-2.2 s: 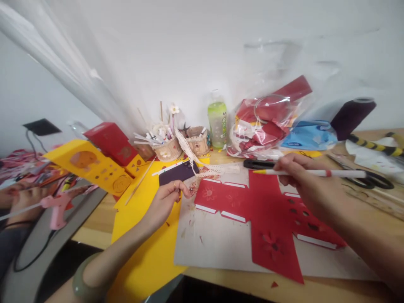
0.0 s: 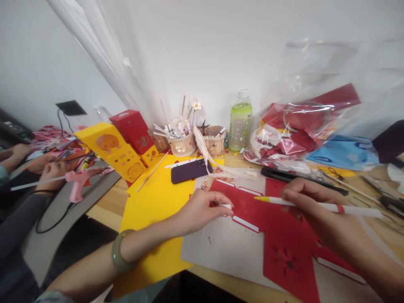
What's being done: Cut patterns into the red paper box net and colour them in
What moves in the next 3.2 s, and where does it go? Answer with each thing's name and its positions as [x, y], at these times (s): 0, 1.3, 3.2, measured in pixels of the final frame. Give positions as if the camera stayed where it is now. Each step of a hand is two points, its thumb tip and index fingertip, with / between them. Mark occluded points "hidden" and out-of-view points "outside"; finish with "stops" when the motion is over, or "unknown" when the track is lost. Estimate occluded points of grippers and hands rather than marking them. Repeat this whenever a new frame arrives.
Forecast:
white marker with yellow tip: [319, 206] [288, 192] [177, 125]
small white marker cap: [225, 206] [263, 215] hidden
left hand: [231, 210]/[232, 207] [269, 222]/[263, 235] [179, 128]/[180, 125]
right hand: [277, 187]/[289, 206] [273, 210]/[262, 217] [186, 129]/[187, 125]

